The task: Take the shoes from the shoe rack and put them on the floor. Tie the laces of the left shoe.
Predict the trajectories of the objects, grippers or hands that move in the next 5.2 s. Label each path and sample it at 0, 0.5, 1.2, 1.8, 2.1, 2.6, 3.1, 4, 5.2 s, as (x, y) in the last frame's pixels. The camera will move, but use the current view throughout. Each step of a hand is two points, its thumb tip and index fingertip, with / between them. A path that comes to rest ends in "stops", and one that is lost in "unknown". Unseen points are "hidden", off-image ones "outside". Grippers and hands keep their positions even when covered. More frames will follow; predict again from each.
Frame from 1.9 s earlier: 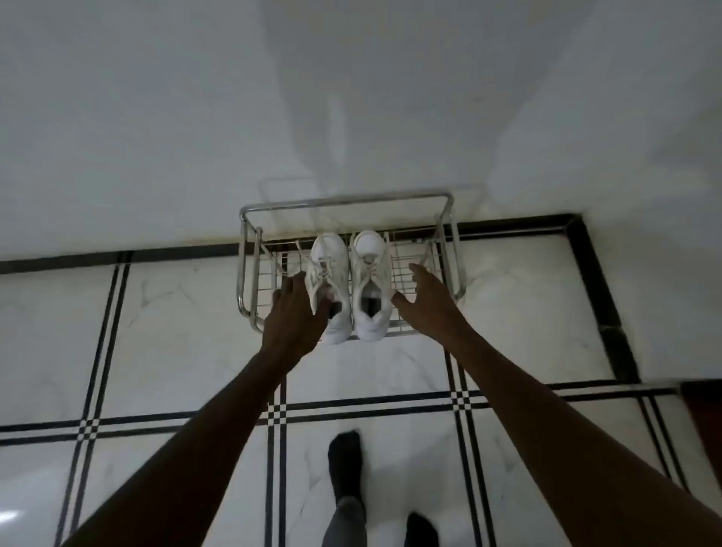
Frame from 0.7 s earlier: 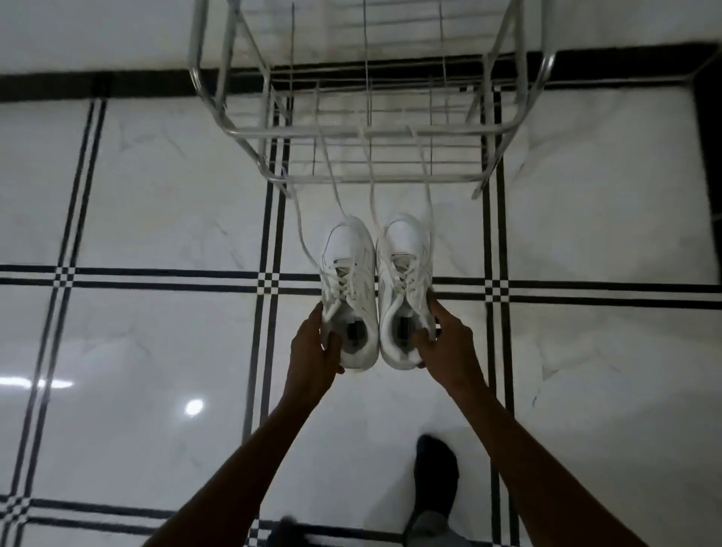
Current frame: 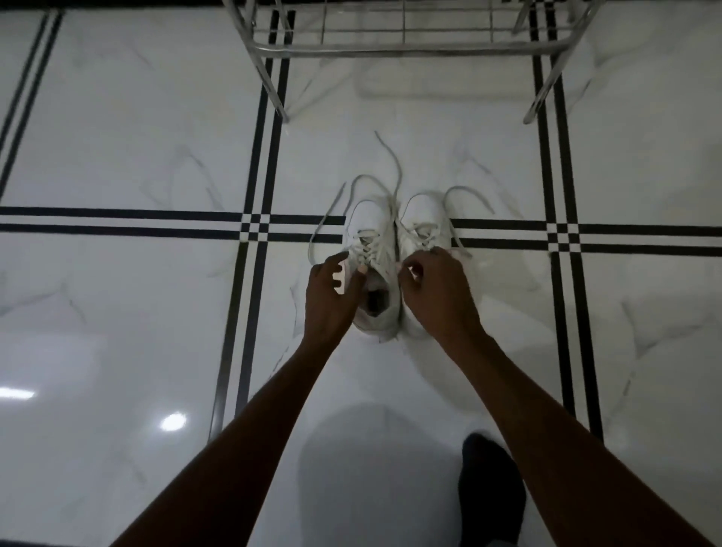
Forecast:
white left sneaker: (371, 267) (365, 279) (357, 294) (360, 292) (357, 293) (364, 281) (365, 283) (349, 292) (348, 296)
left hand: (363, 270)/(348, 254) (344, 258)/(342, 262) (330, 218)/(346, 228) (348, 243)/(354, 236) (322, 235)/(321, 244) (259, 271)/(250, 277) (339, 270)/(341, 266) (317, 268)/(320, 280) (340, 251)/(339, 236)
right hand: (404, 267)/(409, 265) (383, 252)/(376, 248) (342, 260)/(334, 263) (363, 246)/(367, 238) (360, 236)/(367, 239) (419, 240)/(429, 245) (390, 269)/(373, 262) (380, 269)/(385, 280) (340, 246)/(341, 249)

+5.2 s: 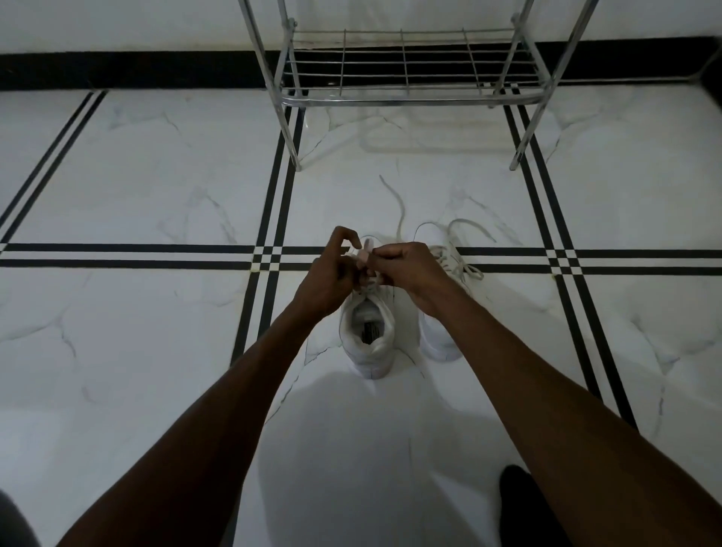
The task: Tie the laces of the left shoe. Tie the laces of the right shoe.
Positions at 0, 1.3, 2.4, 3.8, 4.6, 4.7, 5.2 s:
white left sneaker: (368, 308) (367, 309) (364, 312) (352, 318) (347, 309) stops
white right sneaker: (441, 291) (441, 291) (441, 291) (441, 291) (446, 290) (445, 291) (429, 306)
left hand: (359, 264)/(359, 248) (316, 291)/(319, 288) (311, 294)/(312, 303) (328, 294)/(331, 300) (445, 258)/(435, 282) (439, 264)/(435, 265) (405, 271)/(407, 272)
right hand: (361, 255)/(360, 261) (422, 285)/(420, 289) (384, 308)/(386, 270) (384, 307)/(385, 305) (452, 257)/(460, 284) (449, 262)/(452, 272) (455, 282)/(450, 276)

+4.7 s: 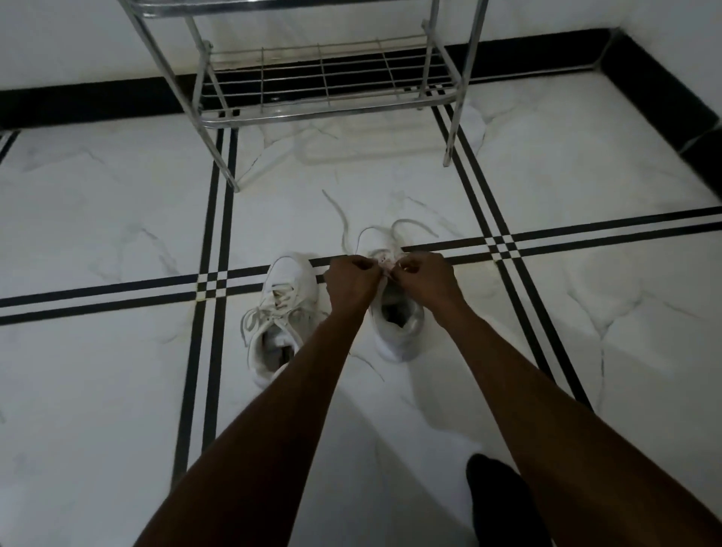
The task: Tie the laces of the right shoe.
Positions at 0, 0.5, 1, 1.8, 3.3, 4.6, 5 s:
white right sneaker: (390, 293) (377, 310) (372, 313) (374, 313) (373, 313) (376, 322) (377, 323)
left hand: (381, 267)/(378, 269) (349, 279)/(352, 280) (352, 223)/(363, 237) (347, 261)/(343, 250) (326, 303)/(348, 296) (352, 244)/(363, 262) (355, 266)/(374, 251)
right hand: (390, 264)/(396, 273) (398, 283)/(394, 277) (367, 273)/(351, 272) (378, 252)/(380, 245) (399, 295)/(394, 295) (407, 237)/(396, 250) (385, 268)/(390, 257)

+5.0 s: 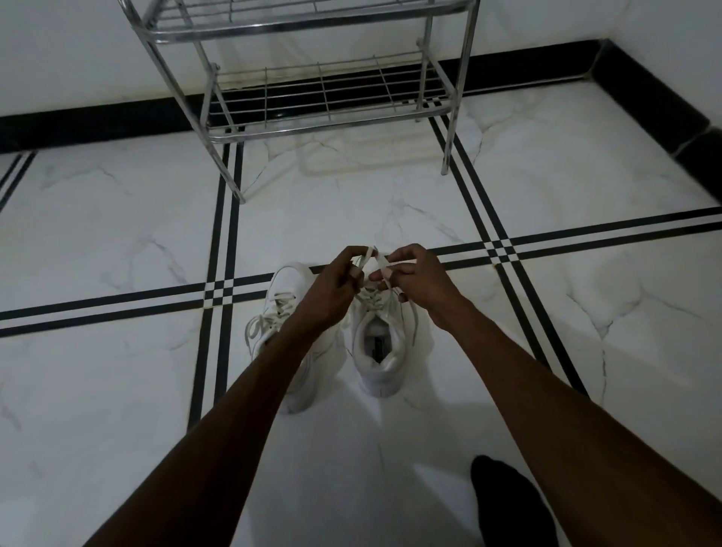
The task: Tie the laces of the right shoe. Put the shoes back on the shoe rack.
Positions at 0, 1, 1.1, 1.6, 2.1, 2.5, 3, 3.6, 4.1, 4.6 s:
white left sneaker: (288, 334) (288, 334) (288, 334) (288, 334) (288, 334) (288, 334) (288, 334) (297, 326) (294, 90) outside
white right sneaker: (378, 324) (376, 324) (376, 324) (376, 323) (376, 325) (376, 323) (377, 324) (357, 317) (383, 116) outside
left hand: (355, 270)/(373, 254) (356, 273)/(350, 251) (349, 272)/(352, 255) (329, 291)/(342, 292) (309, 325)/(321, 318) (330, 322)/(346, 316) (311, 298)/(290, 283) (294, 338)/(284, 321) (275, 169)/(272, 145) outside
right hand: (385, 271)/(389, 260) (377, 286)/(374, 279) (376, 282)/(375, 276) (407, 292)/(411, 290) (433, 305)/(441, 302) (407, 306)/(404, 305) (383, 314)/(397, 299) (366, 324)/(373, 299) (407, 128)/(407, 106) outside

